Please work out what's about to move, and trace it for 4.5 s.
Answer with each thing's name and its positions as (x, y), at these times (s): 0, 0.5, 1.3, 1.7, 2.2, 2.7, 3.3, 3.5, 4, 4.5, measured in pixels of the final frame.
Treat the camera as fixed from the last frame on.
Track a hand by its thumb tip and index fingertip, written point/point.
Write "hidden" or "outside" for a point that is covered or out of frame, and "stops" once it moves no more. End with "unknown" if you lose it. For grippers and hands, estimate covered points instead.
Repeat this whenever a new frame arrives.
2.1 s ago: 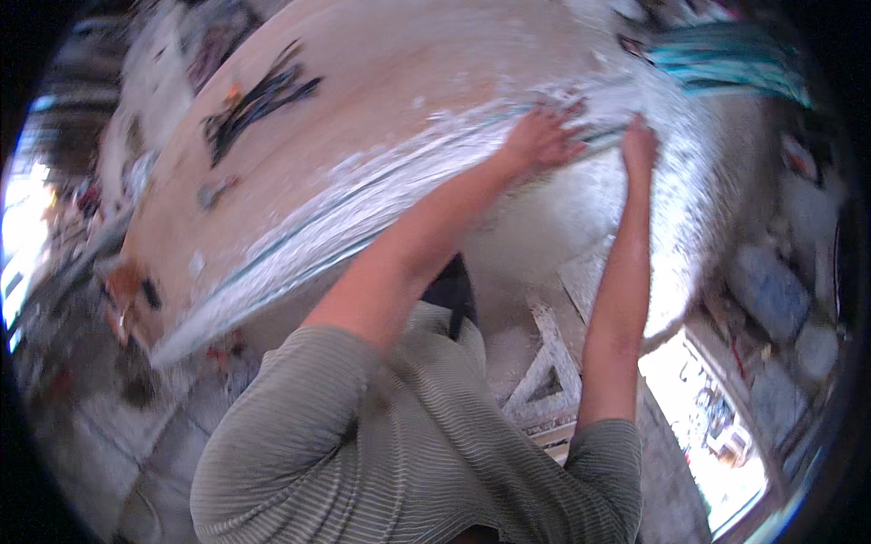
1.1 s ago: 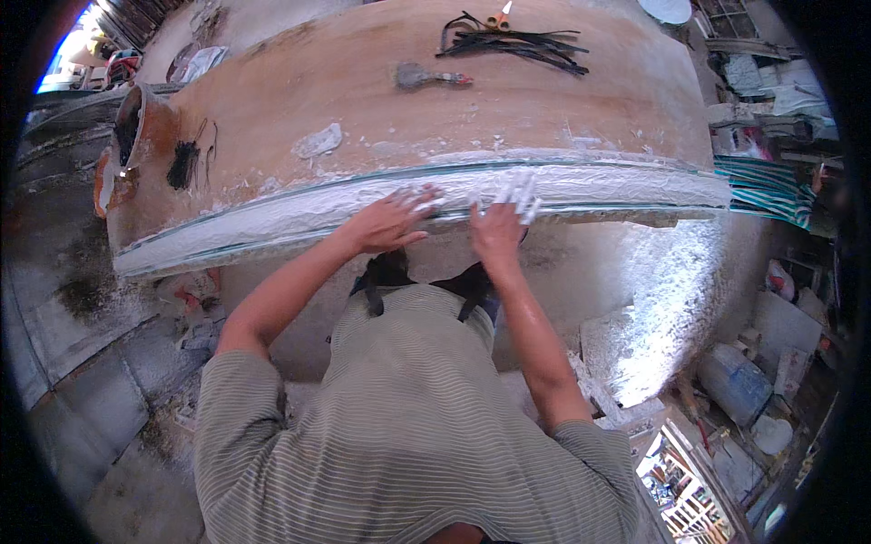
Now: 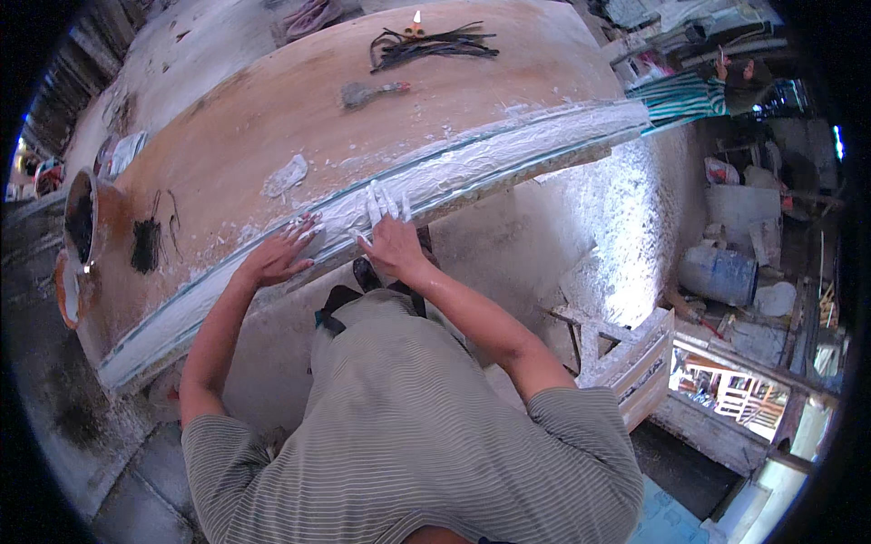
left hand: (312, 261)/(316, 226) (397, 219)/(402, 186) (532, 184)/(537, 160) (418, 223)/(418, 189) (465, 190)/(462, 163) (581, 143)/(576, 123) (572, 166)/(569, 147) (541, 171)/(532, 147) (588, 144)/(580, 122) (636, 129)/(628, 110)
right hand: (357, 234)/(378, 219) (508, 136)/(517, 147) (561, 135)/(566, 140) (458, 176)/(492, 151) (563, 115)/(567, 130) (583, 119)/(590, 113) (579, 132)/(583, 134) (564, 132)/(577, 121) (618, 107)/(622, 115) (630, 110)/(627, 120)

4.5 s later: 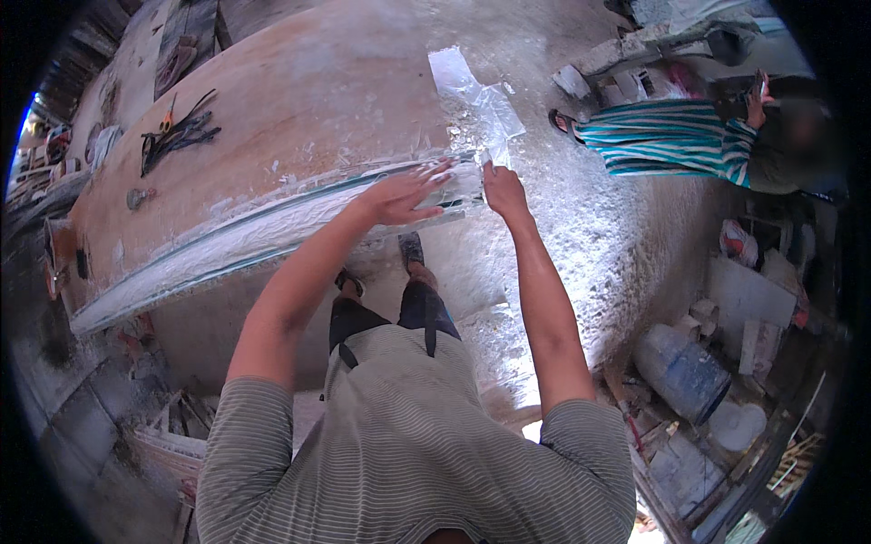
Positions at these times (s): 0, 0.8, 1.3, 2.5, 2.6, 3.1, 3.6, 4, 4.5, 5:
left hand: (441, 213)/(450, 172) (496, 192)/(499, 176) (380, 220)/(370, 186) (378, 237)/(397, 217) (404, 229)/(426, 209) (427, 211)/(440, 177) (350, 228)/(353, 203) (307, 221)/(311, 223) (257, 240)/(257, 233) (231, 266)/(229, 253)
right hand: (485, 164)/(490, 178) (535, 205)/(527, 194) (439, 195)/(455, 198) (479, 208)/(478, 208) (481, 220)/(480, 218) (443, 211)/(467, 190) (469, 195)/(481, 197) (441, 201)/(456, 200) (336, 222)/(364, 197) (437, 164)/(459, 183)

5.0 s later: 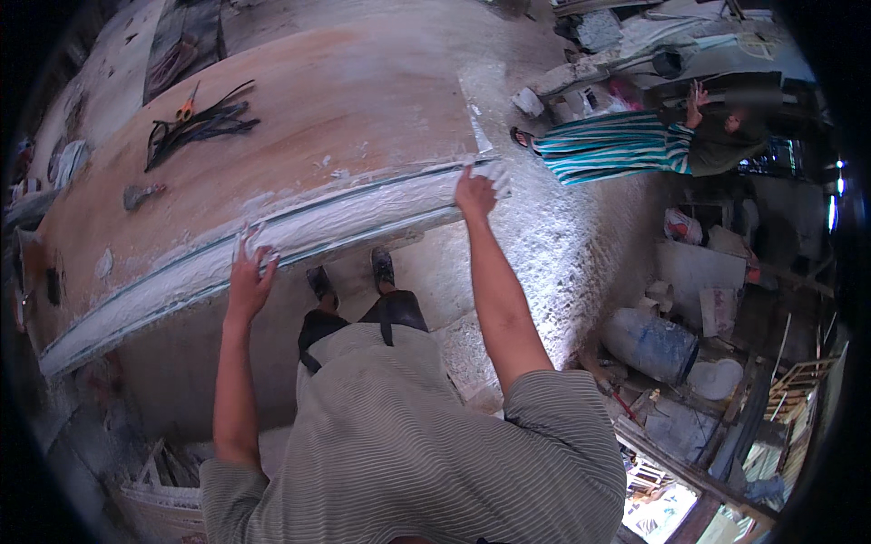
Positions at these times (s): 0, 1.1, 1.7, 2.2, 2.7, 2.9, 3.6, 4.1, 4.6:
left hand: (274, 261)/(269, 248) (366, 243)/(380, 223) (485, 208)/(494, 189) (342, 253)/(324, 234) (296, 412)/(294, 412) (303, 424)/(306, 422) (257, 432)/(264, 425) (240, 434)/(248, 427) (135, 410)/(138, 406)
right hand: (466, 166)/(477, 184) (437, 173)/(456, 177) (501, 204)/(503, 195) (406, 237)/(393, 207) (291, 266)/(294, 244) (259, 273)/(262, 249) (163, 315)/(162, 290) (104, 347)/(101, 328) (74, 358)/(72, 342)

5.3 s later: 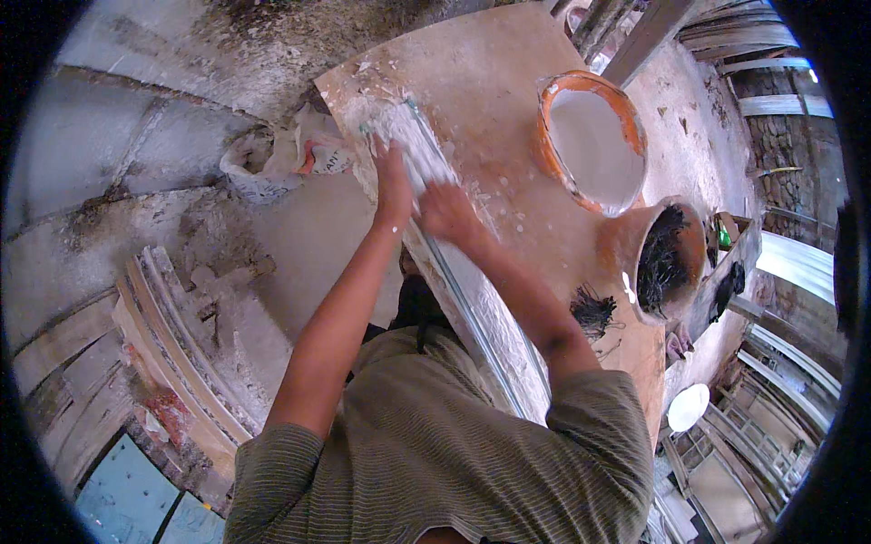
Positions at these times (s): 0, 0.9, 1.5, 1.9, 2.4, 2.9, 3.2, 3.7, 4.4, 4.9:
left hand: (395, 136)/(373, 128) (508, 285)/(473, 259) (554, 405)/(529, 384) (564, 452)/(545, 436) (578, 486)/(565, 473) (582, 504)/(573, 494) (582, 516)/(577, 506) (576, 521)/(569, 511) (572, 521)/(564, 511) (561, 517)/(554, 505)
right hand: (415, 208)/(431, 206) (477, 322)/(480, 297) (526, 418)/(530, 403) (542, 465)/(547, 451) (558, 490)/(562, 483) (566, 505)/(570, 499) (571, 513)/(573, 510) (568, 514)/(570, 512) (573, 510)/(575, 508) (570, 497)/(572, 495)

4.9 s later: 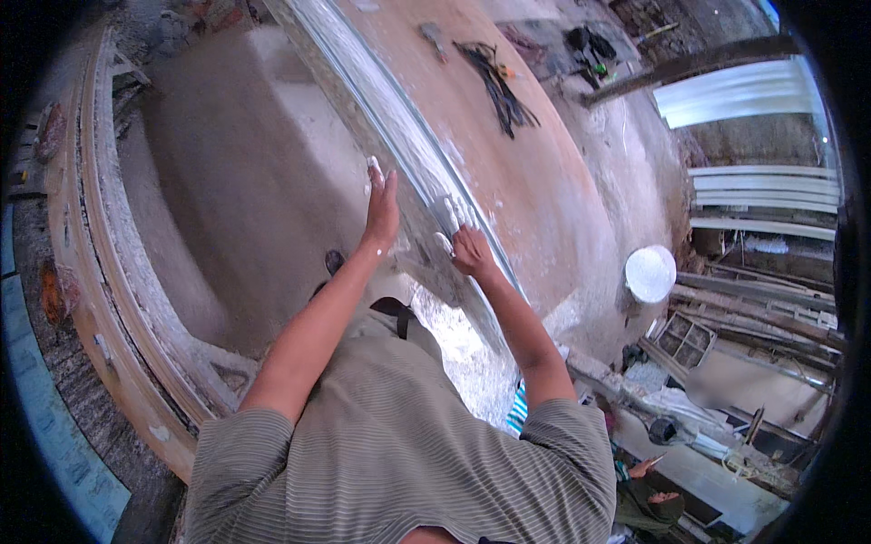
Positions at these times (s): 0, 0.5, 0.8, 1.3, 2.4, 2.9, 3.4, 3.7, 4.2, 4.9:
left hand: (392, 172)/(373, 162) (283, 107)/(275, 112) (236, 68)/(234, 82) (236, 28)/(237, 39) unknown
right hand: (456, 249)/(461, 247) (403, 158)/(408, 156) (360, 100)/(362, 95) (323, 38)/(325, 34) outside outside outside outside outside outside

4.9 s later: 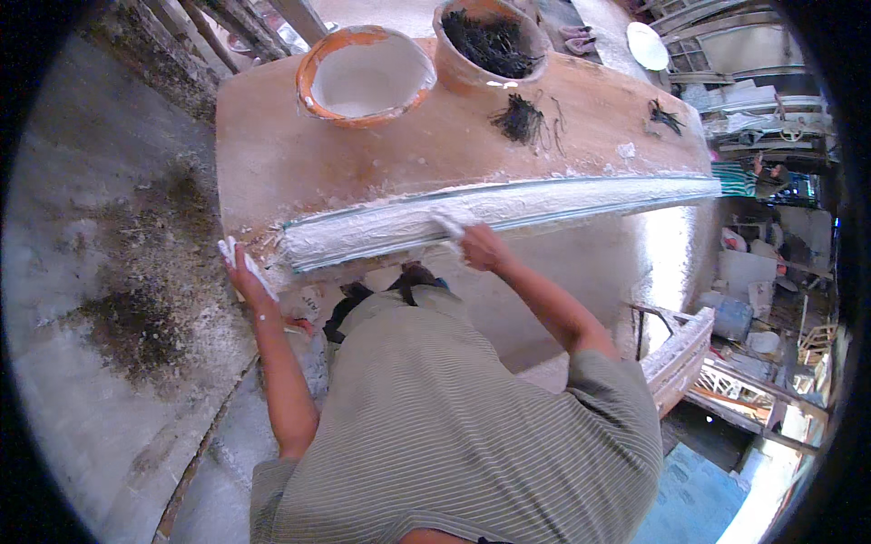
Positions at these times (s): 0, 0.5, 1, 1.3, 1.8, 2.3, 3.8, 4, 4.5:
white plaster-caked rag: hidden hidden hidden hidden (688, 388) (688, 388) (682, 384) (708, 369) (728, 275)
left hand: (238, 244)/(229, 240) (264, 197)/(251, 191) (304, 184)/(285, 176) (369, 157)/(352, 142) (486, 191)/(478, 182) (608, 269)/(602, 267) (694, 303)/(688, 295) (698, 304)/(691, 295) (698, 266)/(698, 255)
right hand: (457, 246)/(448, 234) (421, 210)/(426, 205) (441, 208)/(444, 197) (479, 199)/(483, 177) (563, 345)/(568, 342) (592, 391)/(593, 390) (670, 385)/(669, 385) (695, 370)/(694, 372) (706, 268)/(707, 257)

